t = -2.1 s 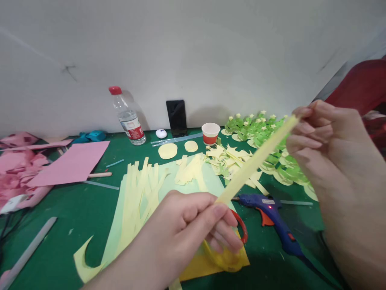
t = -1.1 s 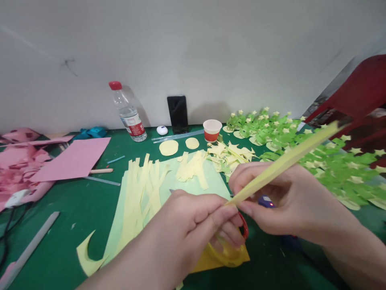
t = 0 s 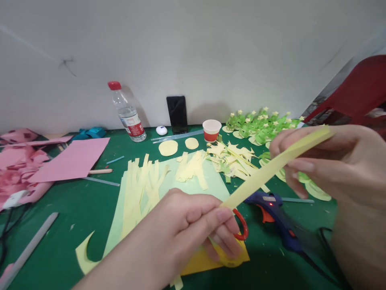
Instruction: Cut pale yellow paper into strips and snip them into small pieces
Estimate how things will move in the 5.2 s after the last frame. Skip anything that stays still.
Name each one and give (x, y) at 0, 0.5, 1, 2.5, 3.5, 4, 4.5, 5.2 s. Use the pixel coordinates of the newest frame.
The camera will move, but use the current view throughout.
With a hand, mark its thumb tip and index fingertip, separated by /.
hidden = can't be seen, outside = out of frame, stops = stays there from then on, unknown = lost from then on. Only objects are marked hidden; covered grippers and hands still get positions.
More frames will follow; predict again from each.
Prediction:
long pale yellow paper strip: (262, 176) (261, 179) (255, 163) (282, 146) (271, 149) (270, 135) (282, 144) (271, 154)
left hand: (236, 211)/(249, 259) (234, 209)/(251, 260) (230, 194)/(239, 227) (232, 204)/(243, 228) (218, 189)/(215, 205) (186, 177)/(200, 174) (196, 198)/(220, 204) (222, 194)/(232, 214)
right hand: (274, 159)/(282, 159) (298, 131)/(311, 143) (226, 201)/(232, 202) (281, 134)/(288, 139) unknown

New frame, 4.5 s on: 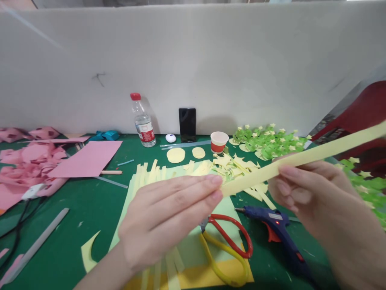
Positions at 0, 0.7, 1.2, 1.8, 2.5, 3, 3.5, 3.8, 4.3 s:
long pale yellow paper strip: (289, 163) (279, 170) (276, 165) (275, 174) (282, 174) (284, 170) (251, 200) (238, 205) (259, 197)
left hand: (211, 203)/(234, 210) (233, 202)/(243, 222) (223, 186)/(234, 216) (229, 194)/(233, 222) (231, 195)/(245, 213) (228, 199)/(235, 213) (225, 207)/(229, 224) (219, 206)/(224, 223) (200, 183)/(209, 186)
right hand: (272, 167)/(286, 194) (250, 182)/(248, 185) (255, 173)/(254, 192) (253, 178)/(250, 199) (234, 193)/(240, 195) (233, 196)/(240, 199) (252, 210)/(247, 211) (251, 205)/(243, 226) (269, 200)/(268, 221)

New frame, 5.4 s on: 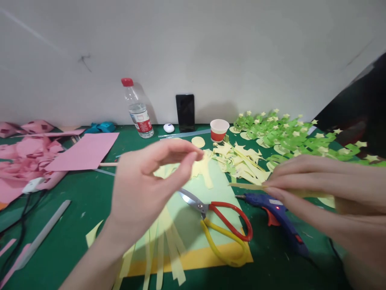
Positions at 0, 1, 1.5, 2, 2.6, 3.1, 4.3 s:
long pale yellow paper strip: (265, 188) (259, 185) (243, 195) (238, 208) (238, 208) (240, 203) (190, 181)
left hand: (202, 163)/(206, 162) (187, 168)/(199, 180) (212, 180)/(209, 161) (228, 205)/(227, 219) (234, 205)/(232, 213) (231, 199)/(232, 215) (204, 179)/(205, 188)
right hand: (270, 190)/(274, 207) (265, 184)/(268, 197) (251, 195)/(250, 205) (245, 206)/(247, 220) (246, 203)/(245, 218) (246, 200)/(244, 215) (285, 168)/(271, 157)

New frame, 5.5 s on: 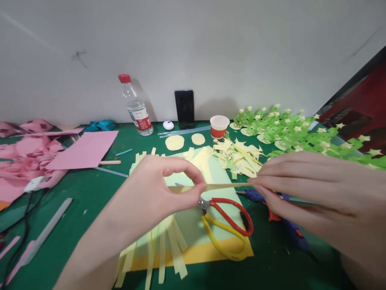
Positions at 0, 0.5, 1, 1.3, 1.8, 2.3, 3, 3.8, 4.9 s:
long pale yellow paper strip: (238, 184) (235, 194) (240, 186) (240, 180) (239, 185) (242, 182) (241, 206) (240, 179) (231, 181)
left hand: (197, 186)/(201, 194) (232, 193)/(235, 206) (204, 179)/(205, 191) (187, 164)/(188, 171) (223, 184)/(223, 198) (200, 181)/(203, 190) (238, 203)/(234, 216) (205, 174)/(210, 172) (215, 183)/(224, 189)
right hand: (271, 180)/(258, 198) (244, 192)/(246, 212) (255, 183)/(259, 210) (262, 179)/(267, 204) (248, 181)/(251, 206) (281, 186)/(280, 187) (242, 202)/(245, 222) (255, 197)/(263, 208) (249, 181)/(242, 192)

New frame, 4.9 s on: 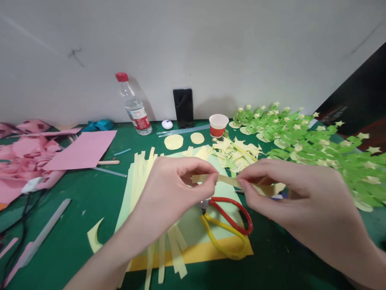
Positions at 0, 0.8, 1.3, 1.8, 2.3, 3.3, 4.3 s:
long pale yellow paper strip: (230, 181) (218, 183) (214, 171) (211, 159) (206, 171) (226, 182) (222, 172)
left hand: (214, 182)/(223, 189) (229, 184)/(236, 195) (207, 168)/(212, 175) (225, 171)/(223, 150) (235, 178)/(241, 191) (245, 191)/(264, 211) (215, 159)/(222, 178)
right hand: (248, 181)/(242, 192) (233, 179)/(231, 191) (241, 182)/(246, 193) (247, 179)/(254, 191) (247, 183)/(255, 195) (239, 191)/(250, 204) (227, 175)/(228, 184)

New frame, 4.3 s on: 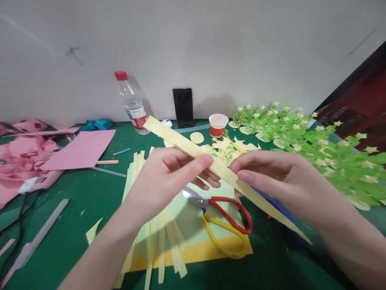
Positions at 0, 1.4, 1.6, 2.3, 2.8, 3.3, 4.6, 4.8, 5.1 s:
long pale yellow paper strip: (223, 171) (173, 139) (158, 130) (147, 124) (196, 148) (228, 169) (229, 174) (234, 183) (226, 180)
left hand: (216, 158)/(223, 177) (145, 124)/(148, 120) (120, 113)/(121, 117) (140, 118)/(135, 122) (215, 152)/(211, 158) (230, 176)/(225, 170) (221, 177)/(220, 193) (222, 197)/(218, 201) (227, 177)/(231, 178)
right hand: (228, 174)/(229, 184) (237, 184)/(252, 187) (244, 185)/(262, 188) (246, 163)/(242, 156) (225, 174)/(220, 178) (218, 175)/(225, 194) (219, 184)/(214, 187) (228, 191)/(229, 178) (229, 173)/(232, 172)

